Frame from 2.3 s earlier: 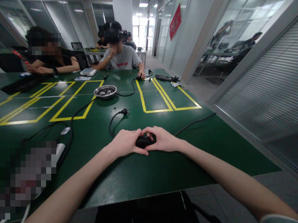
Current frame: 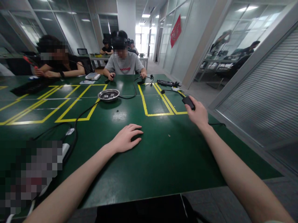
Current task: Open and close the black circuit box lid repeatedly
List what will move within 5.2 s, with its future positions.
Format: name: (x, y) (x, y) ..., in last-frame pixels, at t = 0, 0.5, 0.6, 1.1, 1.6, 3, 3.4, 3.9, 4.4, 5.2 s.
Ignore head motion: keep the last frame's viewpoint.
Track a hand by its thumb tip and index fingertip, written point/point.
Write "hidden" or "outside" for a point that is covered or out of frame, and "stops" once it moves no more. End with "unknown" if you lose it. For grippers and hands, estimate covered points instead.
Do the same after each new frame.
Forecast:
black circuit box lid: (189, 102) (183, 109) (184, 109) (188, 109) (191, 108) (183, 110) (144, 133) (140, 139) (141, 127) (140, 127)
black circuit box base: (188, 104) (182, 111) (183, 111) (188, 111) (187, 114) (186, 114) (149, 141) (144, 151) stops
green circuit board with black power cord: hidden hidden hidden hidden (187, 111) (189, 111) (152, 135) (150, 136) (153, 132) (144, 135)
left hand: (140, 139)/(143, 135) (140, 139)/(143, 135) (140, 139)/(144, 135) (141, 139)/(144, 135) (140, 138)/(144, 135) (140, 139)/(144, 135) (143, 141)/(144, 132) (143, 148)/(146, 133) (144, 148)/(143, 129) (140, 138)/(139, 136)
right hand: (186, 105)/(188, 97) (181, 111)/(181, 105) (182, 111)/(183, 105) (185, 113)/(189, 107) (194, 108)/(192, 109) (187, 113)/(189, 110) (154, 139)/(149, 132) (150, 141)/(147, 134) (153, 137)/(157, 134) (146, 140)/(146, 135)

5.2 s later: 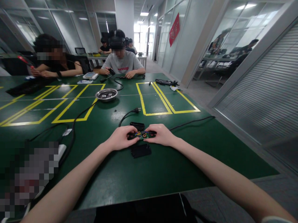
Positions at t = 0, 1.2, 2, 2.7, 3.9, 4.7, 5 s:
black circuit box base: (141, 151) (141, 147) (139, 146) (139, 145) (138, 147) (140, 142) (140, 142)
green circuit board with black power cord: (142, 135) (140, 136) (139, 136) (139, 137) (138, 144) (139, 140) (140, 140)
left hand: (138, 138)/(137, 136) (135, 139)/(134, 137) (134, 138)/(135, 137) (133, 136)/(136, 134) (131, 147)/(128, 145) (133, 141)/(130, 141) (133, 142)/(131, 142)
right hand: (144, 140)/(144, 135) (144, 142)/(140, 131) (143, 140)/(142, 133) (144, 135)/(142, 131) (145, 142)/(142, 142) (149, 136)/(150, 139) (148, 134)/(153, 139)

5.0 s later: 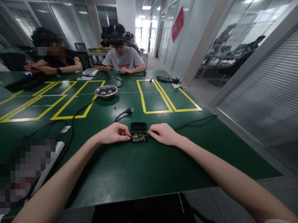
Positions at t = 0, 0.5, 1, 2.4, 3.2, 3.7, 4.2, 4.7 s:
black circuit box lid: (139, 126) (139, 126) (138, 126) (140, 128) (139, 131) (139, 136) stops
left hand: (132, 140)/(130, 140) (132, 140)/(128, 140) (129, 133)/(131, 135) (134, 132)/(135, 122) (132, 130)/(133, 128) (135, 137)/(134, 134) (139, 136)/(135, 135) (141, 135)/(138, 135)
right hand: (148, 133)/(152, 137) (148, 133)/(153, 137) (146, 130)/(151, 134) (146, 132)/(142, 124) (147, 130)/(141, 127) (147, 142)/(142, 138) (146, 143)/(146, 142) (145, 144)/(143, 142)

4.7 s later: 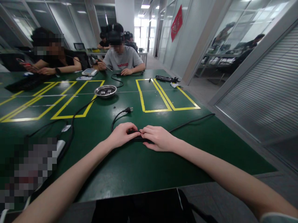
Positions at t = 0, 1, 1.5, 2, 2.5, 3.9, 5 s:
black circuit box lid: (139, 136) (142, 131) (140, 130) (141, 128) (171, 98) (183, 105) (187, 105)
black circuit box base: (139, 140) (143, 133) (140, 132) (142, 131) (174, 101) (184, 108) (183, 108)
left hand: (140, 133)/(137, 133) (141, 136)/(140, 130) (140, 132)/(139, 131) (140, 134)/(138, 127) (136, 130)/(139, 128) (138, 133)/(140, 133) (138, 133)/(140, 135)
right hand: (144, 142)/(142, 140) (143, 135)/(142, 131) (145, 134)/(141, 132) (143, 135)/(142, 128) (174, 100)/(172, 102) (181, 108)/(185, 103) (187, 105)/(189, 104)

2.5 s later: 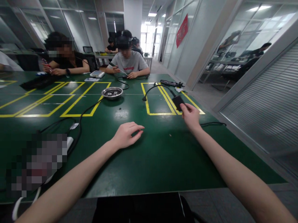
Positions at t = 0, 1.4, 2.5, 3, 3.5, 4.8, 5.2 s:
black circuit box lid: (178, 102) (189, 109) (193, 109) (190, 108) (189, 107) (189, 109) (185, 109)
black circuit box base: (179, 105) (189, 112) (187, 113) (187, 113) (187, 112) (184, 112) (179, 111)
green circuit board with black power cord: (143, 138) (143, 138) (143, 138) (188, 110) (188, 110) hidden (187, 111)
left hand: (141, 131)/(144, 130) (142, 134)/(145, 134) (142, 135)/(144, 137) stops
right hand: (179, 104)/(177, 106) (185, 112)/(189, 108) (192, 110)/(194, 109) (186, 113)/(189, 110) (188, 113)/(190, 110) unknown

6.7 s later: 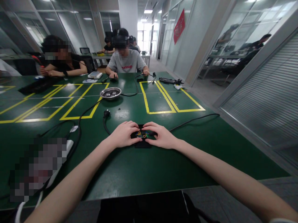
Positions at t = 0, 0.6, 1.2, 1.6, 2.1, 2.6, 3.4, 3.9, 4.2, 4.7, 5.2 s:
green circuit board with black power cord: (143, 135) (141, 134) (141, 133) (140, 133) (139, 131) (139, 132) (141, 140) stops
left hand: (141, 140)/(139, 135) (141, 138)/(140, 132) (140, 137)/(140, 131) (140, 137)/(141, 129) (134, 125)/(126, 133) (133, 125)/(125, 135) (137, 130)/(124, 137) (136, 131)/(125, 140) (135, 132)/(127, 141) (135, 132)/(128, 140) (133, 127)/(127, 135)
right hand: (146, 140)/(141, 132) (149, 133)/(146, 134) (149, 133)/(147, 131) (151, 132)/(153, 134) (150, 130)/(152, 132) (150, 129)/(153, 132) (152, 132)/(155, 137) (152, 133)/(155, 137) (152, 135)/(158, 140) (147, 134)/(151, 138) (147, 131)/(151, 135)

